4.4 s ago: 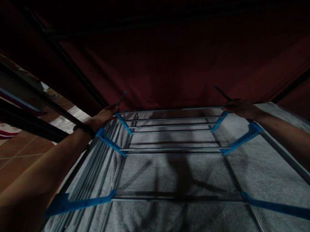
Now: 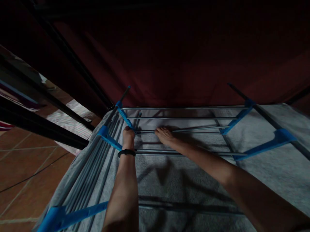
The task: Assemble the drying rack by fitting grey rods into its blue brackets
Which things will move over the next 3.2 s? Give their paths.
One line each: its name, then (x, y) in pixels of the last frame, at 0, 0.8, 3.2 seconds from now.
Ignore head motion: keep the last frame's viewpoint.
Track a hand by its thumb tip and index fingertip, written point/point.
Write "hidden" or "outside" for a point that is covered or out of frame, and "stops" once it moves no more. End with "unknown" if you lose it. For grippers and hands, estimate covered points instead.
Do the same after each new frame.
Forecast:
grey drying rack frame with blue brackets: (182, 153) (180, 153) (174, 151)
grey metal rod: (179, 130) (178, 126) (172, 124)
right hand: (159, 133)/(156, 135) (155, 127)/(153, 128) (229, 127)/(230, 123)

